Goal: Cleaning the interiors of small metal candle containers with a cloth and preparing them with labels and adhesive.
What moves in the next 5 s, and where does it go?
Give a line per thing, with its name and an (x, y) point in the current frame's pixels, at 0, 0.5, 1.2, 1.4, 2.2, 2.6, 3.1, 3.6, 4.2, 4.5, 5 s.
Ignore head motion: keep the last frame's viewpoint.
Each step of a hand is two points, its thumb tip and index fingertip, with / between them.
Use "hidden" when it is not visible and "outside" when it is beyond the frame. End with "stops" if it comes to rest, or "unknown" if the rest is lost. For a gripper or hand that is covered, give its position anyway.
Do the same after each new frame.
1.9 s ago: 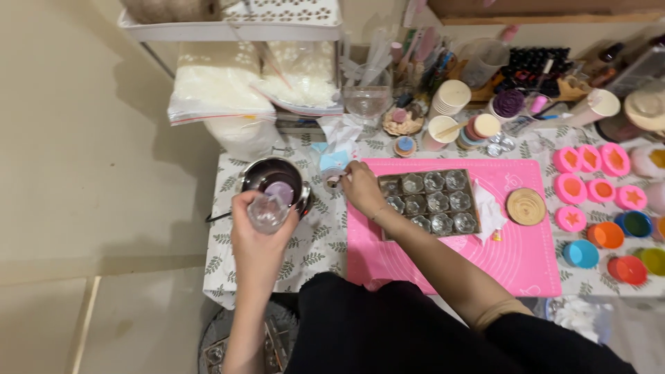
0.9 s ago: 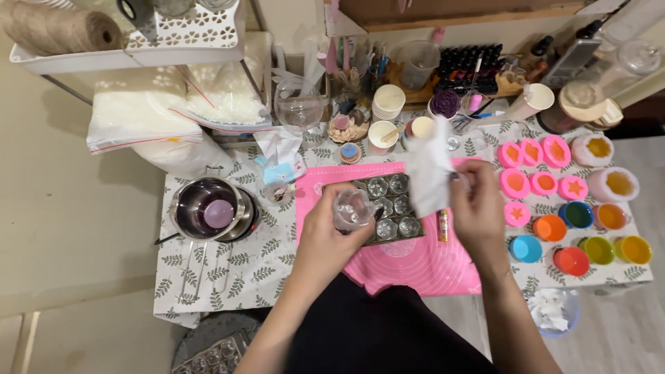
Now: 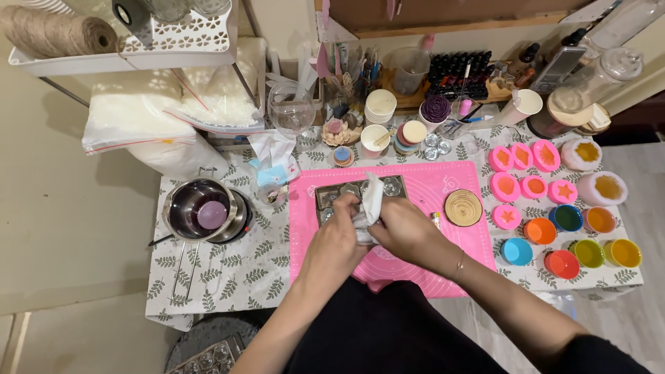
clear flower-shaped candle cup: (361, 224) (362, 212) (353, 214) (355, 229) (354, 216) (349, 209) (351, 216) (345, 210) (384, 197) (373, 204) (370, 219)
white wiping tissue: (370, 206) (386, 187) (360, 177) (346, 210) (354, 202) (369, 178) (354, 207) (359, 200) (384, 193) (375, 205) (367, 215)
left hand: (372, 235)/(350, 199) (362, 230)/(355, 186) (370, 233)/(334, 163) (374, 241)/(350, 173) (368, 235)/(340, 165) (381, 235)/(354, 159) (390, 246)/(349, 161) (380, 221)/(363, 173) (391, 224)/(364, 150) (402, 218)/(384, 169) (388, 244)/(390, 177)
right hand: (373, 225)/(375, 217) (378, 211)/(381, 209) (401, 196)/(386, 188) (366, 212)/(353, 201) (372, 203)/(358, 189) (380, 200)/(373, 190) (380, 209)/(353, 199) (376, 216)/(367, 193) (395, 200)/(378, 221) (358, 223)/(388, 187) (360, 253)/(363, 228)

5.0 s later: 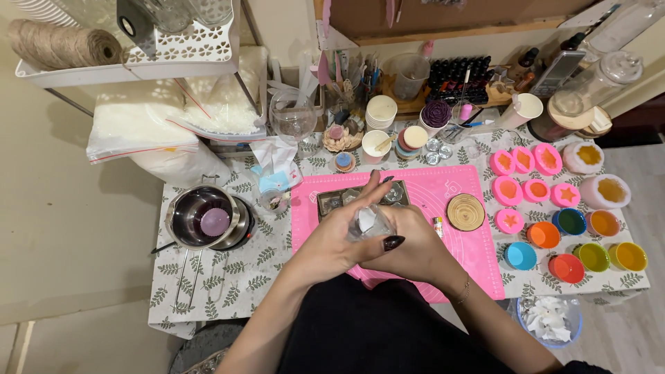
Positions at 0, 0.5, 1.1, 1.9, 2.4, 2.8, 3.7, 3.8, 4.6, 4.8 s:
clear flower-shaped candle cup: (370, 224) (381, 217) (355, 208) (360, 218) (355, 211) (351, 207) (369, 222) (370, 221) (367, 205) (370, 204)
white wiping tissue: (367, 220) (381, 219) (428, 234) hidden hidden (410, 249) stops
yellow and white lighter: (437, 226) (437, 226) (437, 226) (415, 223) (396, 208) (393, 183) (394, 205) (396, 205) (436, 195) (431, 201)
left hand: (388, 248)/(389, 183) (395, 247)/(396, 206) (372, 227)/(366, 201) (373, 236)/(358, 206) (367, 226)/(349, 202) (366, 218)/(348, 200) (395, 240)/(384, 240) (396, 238)/(387, 239) (388, 226)/(375, 201) (390, 221)/(359, 204)
right hand: (361, 258)/(364, 233) (360, 238)/(364, 233) (422, 242)/(424, 239) (420, 202)/(412, 229) (386, 205)/(392, 221) (399, 190)/(402, 209) (398, 214)/(398, 209) (398, 214)/(399, 208) (409, 209)/(404, 189) (394, 215)/(396, 187)

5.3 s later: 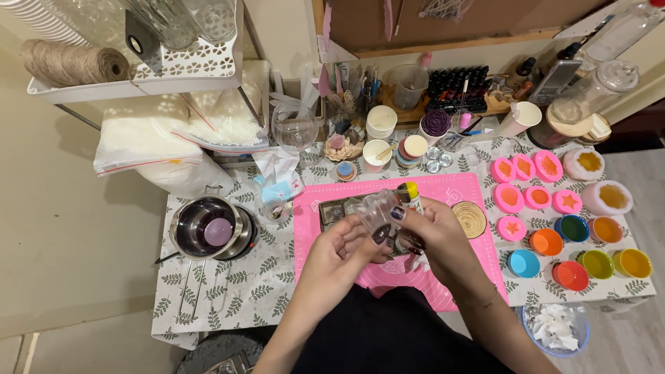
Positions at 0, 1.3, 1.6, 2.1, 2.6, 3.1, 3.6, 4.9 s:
clear flower-shaped candle cup: (378, 213) (352, 203) stops
yellow and white lighter: (412, 198) (391, 208) (385, 214) (388, 208) (389, 201) stops
left hand: (376, 241)/(378, 216) (360, 219)/(334, 195) (361, 218)/(335, 195) (359, 218)/(333, 195) (363, 224)/(330, 200) (360, 227)/(346, 207) (350, 221)/(353, 207) (338, 217)/(349, 200)
right hand: (397, 214)/(388, 212) (399, 210)/(405, 236) (396, 211)/(400, 238) (394, 207)/(397, 235) (398, 201)/(407, 228) stops

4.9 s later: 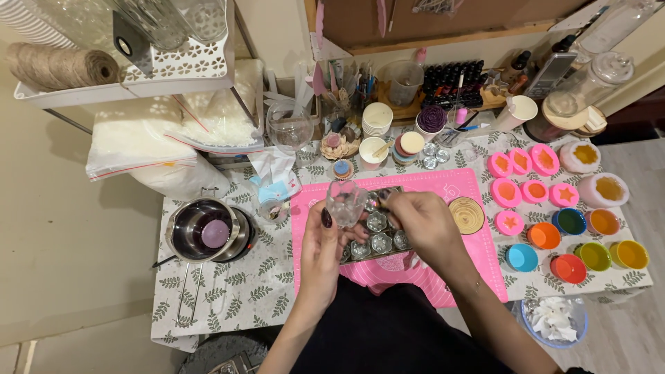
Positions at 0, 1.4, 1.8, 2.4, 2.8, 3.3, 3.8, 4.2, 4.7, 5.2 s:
clear flower-shaped candle cup: (346, 203) (334, 200) (338, 195) (340, 193) (344, 196) (343, 194) (336, 201) (336, 205) (341, 214) (343, 216)
yellow and white lighter: (384, 198) (375, 200) (378, 196) (373, 204) (390, 203) (400, 207) (376, 199) (378, 193) (383, 200) (383, 201)
left hand: (332, 218)/(343, 200) (317, 213)/(337, 195) (326, 213)/(328, 196) (333, 213)/(324, 189) (336, 216)/(327, 194) (336, 218)/(327, 196) (315, 216)/(345, 208) (316, 218)/(346, 214) (320, 221)/(356, 223) (320, 221)/(355, 220)
right hand: (391, 196)/(403, 224) (385, 198)/(397, 221) (384, 199)/(389, 227) (385, 203)/(390, 228) (384, 203)/(378, 214) (383, 209)/(379, 213) (388, 200)/(388, 207) (390, 198)/(387, 203) (393, 200)/(394, 208) (393, 198)/(403, 213)

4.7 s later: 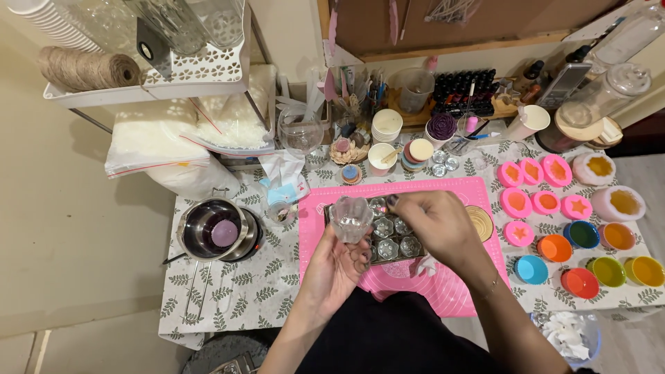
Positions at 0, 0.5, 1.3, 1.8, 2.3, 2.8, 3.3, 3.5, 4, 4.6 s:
clear flower-shaped candle cup: (350, 218) (352, 220) (357, 208) (359, 213) (348, 218) (344, 225) (382, 226) (386, 230) (378, 243) (381, 235)
white wiping tissue: (425, 266) (425, 266) (425, 266) (425, 266) (425, 266) (425, 266) (454, 231) (451, 222) (353, 256) (317, 199)
yellow and white lighter: (393, 205) (392, 205) (470, 189) (465, 231) (460, 205) (448, 204) stops
left hand: (329, 224)/(365, 227) (329, 224)/(364, 224) (333, 220)/(362, 216) (338, 227)/(356, 217) (328, 233)/(347, 225) (323, 240)/(341, 231) (360, 244)/(366, 215) (365, 244)/(372, 217) (364, 250)/(370, 226) (354, 238)/(371, 216)
right hand: (402, 205)/(403, 213) (402, 203)/(412, 219) (469, 196)/(457, 196) (459, 242)/(468, 233) (452, 211)/(459, 207) (438, 223)/(452, 214) (450, 239)/(450, 227) (434, 216)/(423, 200) (391, 236)/(391, 224) (438, 190)/(417, 165)

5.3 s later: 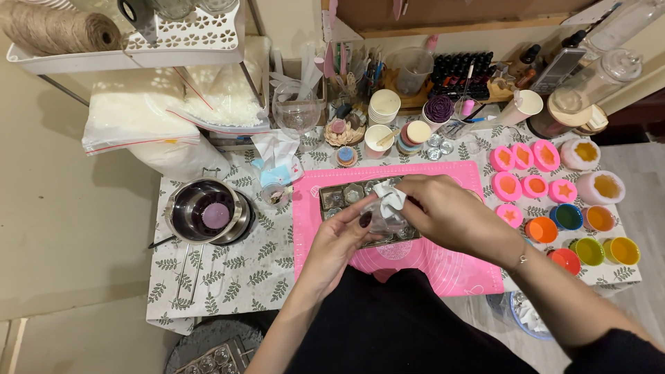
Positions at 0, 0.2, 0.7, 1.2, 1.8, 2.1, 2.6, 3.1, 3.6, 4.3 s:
clear flower-shaped candle cup: (387, 216) (379, 212) (376, 220) (363, 216) (367, 209) (370, 208) (369, 204) (372, 207) (379, 208) (372, 204)
white wiping tissue: (390, 197) (412, 181) (401, 212) (387, 194) (378, 205) (388, 200) (384, 187) (389, 195) (389, 201) (426, 177)
left hand: (366, 222)/(377, 198) (359, 218)/(371, 195) (366, 241)/(369, 199) (357, 240)/(353, 195) (365, 233)/(363, 191) (368, 228)/(363, 190) (371, 216)/(351, 194) (371, 219)/(356, 198) (376, 223)/(369, 203) (372, 223)/(357, 196)
right hand: (400, 202)/(399, 198) (420, 197)/(417, 200) (394, 219)/(394, 227) (400, 203)/(395, 217) (383, 207)/(375, 199) (391, 203)/(384, 199) (399, 200)/(386, 215) (408, 213)/(388, 221) (401, 213)/(386, 216) (438, 192)/(424, 184)

